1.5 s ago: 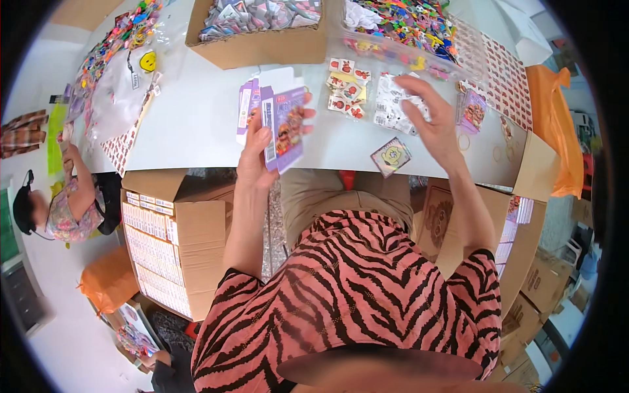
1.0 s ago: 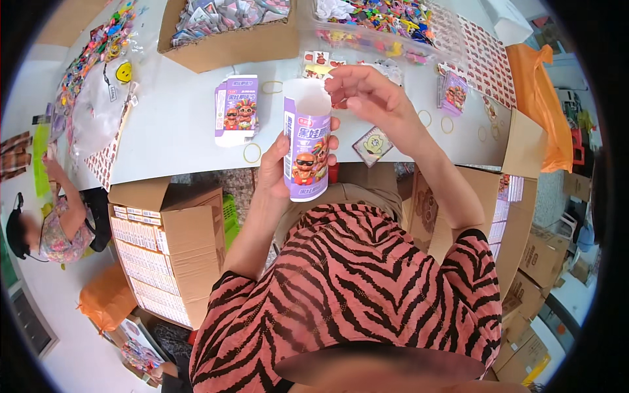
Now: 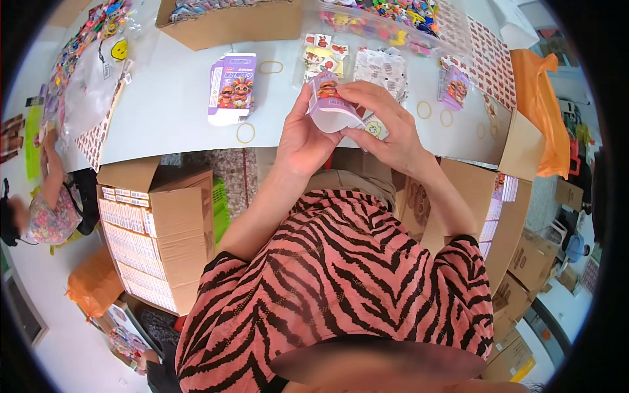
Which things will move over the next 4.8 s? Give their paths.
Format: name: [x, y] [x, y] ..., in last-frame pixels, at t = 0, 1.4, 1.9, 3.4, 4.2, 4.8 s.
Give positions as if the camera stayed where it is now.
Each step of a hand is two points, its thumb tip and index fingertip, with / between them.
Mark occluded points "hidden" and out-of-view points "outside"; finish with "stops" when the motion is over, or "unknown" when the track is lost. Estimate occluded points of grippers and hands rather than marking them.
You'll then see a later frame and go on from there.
purple cartoon-printed box: [330, 101] [349, 126] [341, 126] [340, 133] [336, 146] [341, 147]
left hand: [299, 86]/[326, 82] [329, 136]/[339, 103] [352, 131]/[344, 107] [346, 133]/[318, 89] [347, 160]/[351, 132] [349, 159]/[353, 133]
right hand: [348, 133]/[343, 95] [378, 94]/[365, 100] [361, 120]/[360, 97] [361, 132]/[368, 122] [358, 140]/[345, 119] [360, 133]/[349, 118]

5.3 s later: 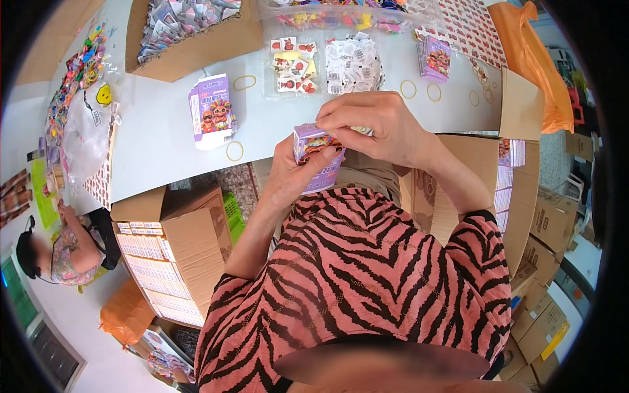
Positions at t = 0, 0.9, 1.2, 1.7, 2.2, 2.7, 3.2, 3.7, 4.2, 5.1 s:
purple cartoon-printed box: [318, 155] [318, 149] [339, 114] [218, 101] [217, 97] [228, 102] [230, 103] [235, 99] [265, 104] [261, 106]
pale blue card packet: hidden outside outside outside outside outside outside [136, 27] [156, 38] [213, 74]
left hand: [331, 151]/[330, 135] [323, 136]/[326, 122] [312, 143]/[286, 79] [238, 105]/[229, 94] [233, 107]/[222, 93] [245, 115]/[235, 100] [246, 115]/[238, 101] [246, 115]/[240, 97] [271, 120]/[264, 101] [266, 122]/[259, 100]
right hand: [337, 129]/[327, 124] [335, 126]/[321, 111] [349, 79]/[336, 79] outside outside outside outside outside [260, 64]/[240, 62] [268, 56]/[229, 45]

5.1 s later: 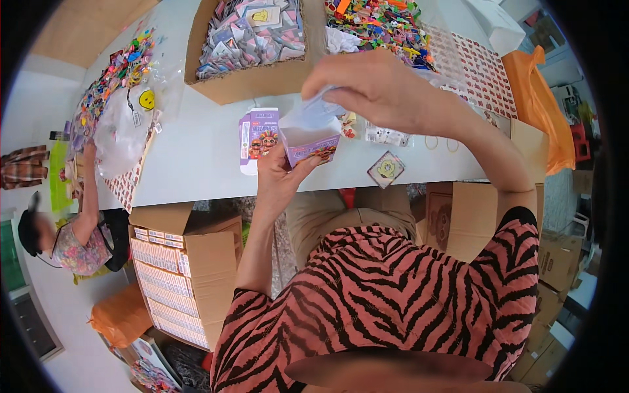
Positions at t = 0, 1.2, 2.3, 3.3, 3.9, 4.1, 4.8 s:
purple cartoon-printed box: [312, 143] [304, 149] [328, 144] [339, 149] [357, 138] [353, 141] [348, 147]
pale blue card packet: [314, 113] hidden [326, 131] hidden hidden hidden hidden
small gray trinket in clear wrap: hidden hidden hidden hidden [379, 97] [365, 117] hidden
left hand: [314, 159]/[310, 138] [311, 155]/[306, 141] [328, 157]/[323, 139] [336, 160]/[339, 154] [351, 147]/[352, 138] [349, 149]/[352, 138] [349, 154]/[351, 142]
right hand: [337, 104]/[309, 88] [310, 132]/[279, 120] [355, 115]/[350, 103] [401, 60]/[408, 57] [392, 98]/[383, 89] [377, 118]/[369, 110] [371, 137]/[361, 129]

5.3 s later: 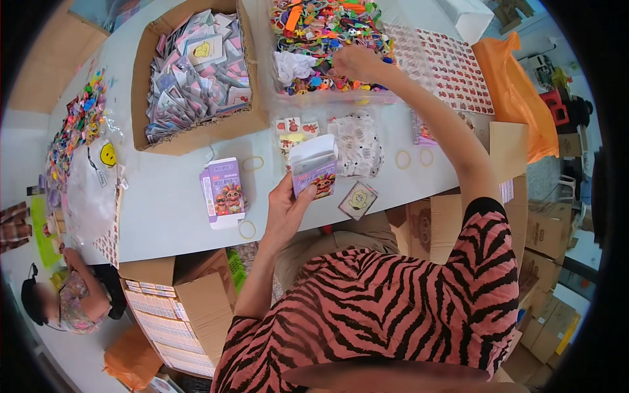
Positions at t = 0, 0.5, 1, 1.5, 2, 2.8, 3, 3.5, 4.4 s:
purple cartoon-printed box: [314, 172] [313, 172] [308, 169] [317, 186] [314, 189] [274, 179] [268, 184] [269, 194] [295, 190]
small whitish wrapped trinket: hidden hidden [329, 93] [309, 168] [318, 179] hidden hidden hidden hidden
left hand: [311, 185]/[311, 174] [311, 187]/[308, 172] [306, 184]/[305, 170] [316, 193]/[315, 179] [314, 196]/[314, 183] [279, 193]/[275, 178] [270, 198]/[264, 183] [272, 208]/[266, 192] [295, 200]/[292, 187]
right hand: [334, 67]/[338, 63] [333, 78]/[332, 71] [336, 98]/[326, 84] [326, 172]/[321, 161] [329, 189]/[313, 177] [349, 159]/[340, 149] [350, 146]/[344, 136] [302, 141]/[298, 129] [320, 168]/[315, 164]

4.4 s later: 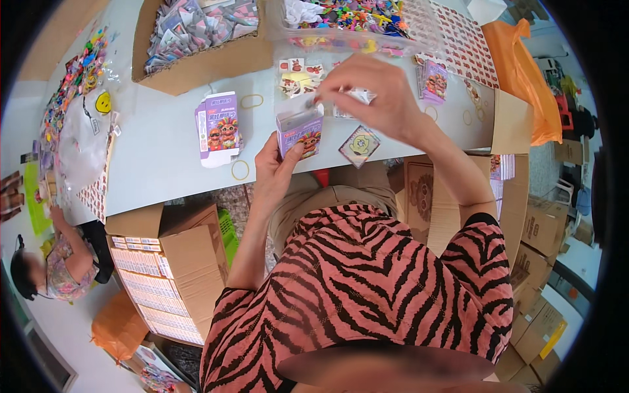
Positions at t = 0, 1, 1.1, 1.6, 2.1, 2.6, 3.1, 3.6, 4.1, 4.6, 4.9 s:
purple cartoon-printed box: [300, 133] [285, 127] [286, 127] [301, 127] [320, 122] [323, 123] [317, 125] [329, 151] [336, 197] stops
small white printed packet: hidden hidden [341, 90] [355, 71] [335, 89] hidden hidden hidden hidden hidden hidden
left hand: [300, 143]/[298, 130] [287, 141]/[283, 127] [287, 141]/[283, 126] [299, 140]/[296, 128] [317, 135]/[316, 123] [319, 136]/[320, 124] [314, 136]/[314, 121] [320, 165]/[295, 132] [322, 198]/[315, 180] [323, 200]/[320, 185] [325, 200]/[320, 186]
right hand: [331, 97]/[327, 91] [345, 100]/[340, 90] [345, 98]/[341, 89] [365, 67]/[363, 62] [349, 84]/[346, 78] [360, 81]/[352, 77] [339, 123]/[331, 95] [346, 148]/[336, 126] [348, 191]/[340, 178] [347, 193]/[335, 177] [348, 194]/[338, 187]

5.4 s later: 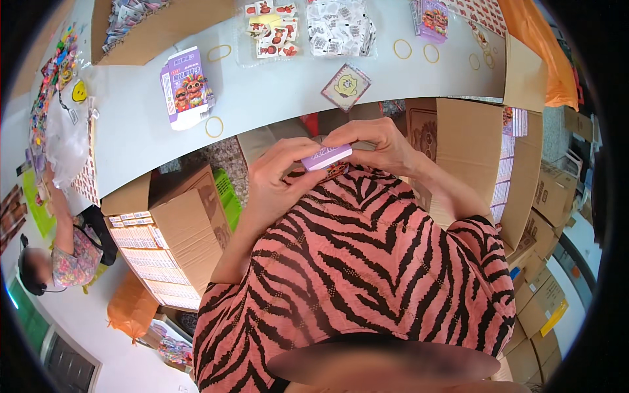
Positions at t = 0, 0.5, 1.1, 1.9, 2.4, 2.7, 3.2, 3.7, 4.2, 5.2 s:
purple cartoon-printed box: [327, 161] [323, 158] [323, 160] [326, 157] [328, 158] [330, 153] [440, 21] [437, 10] stops
purple cartoon-printed box: [186, 87] [186, 87] [186, 87] [186, 87] [186, 87] [186, 87] [186, 87] [189, 78] [171, 85] [310, 95]
left hand: [318, 167]/[316, 146] [310, 153]/[308, 136] [306, 140]/[308, 136] [314, 145]/[313, 138] [307, 159]/[309, 146] [303, 157]/[304, 139] [201, 109]/[191, 91] [216, 84]/[162, 76] [183, 84]/[144, 86] [310, 108]/[272, 66]
right hand: [342, 155]/[328, 142] [337, 142]/[322, 132] [332, 138]/[323, 136] [338, 137]/[330, 134] [346, 152]/[331, 137] [338, 153]/[323, 137] [451, 15]/[453, 7] [418, 36]/[412, 22] [348, 50]/[336, 42] [309, 43]/[301, 40]

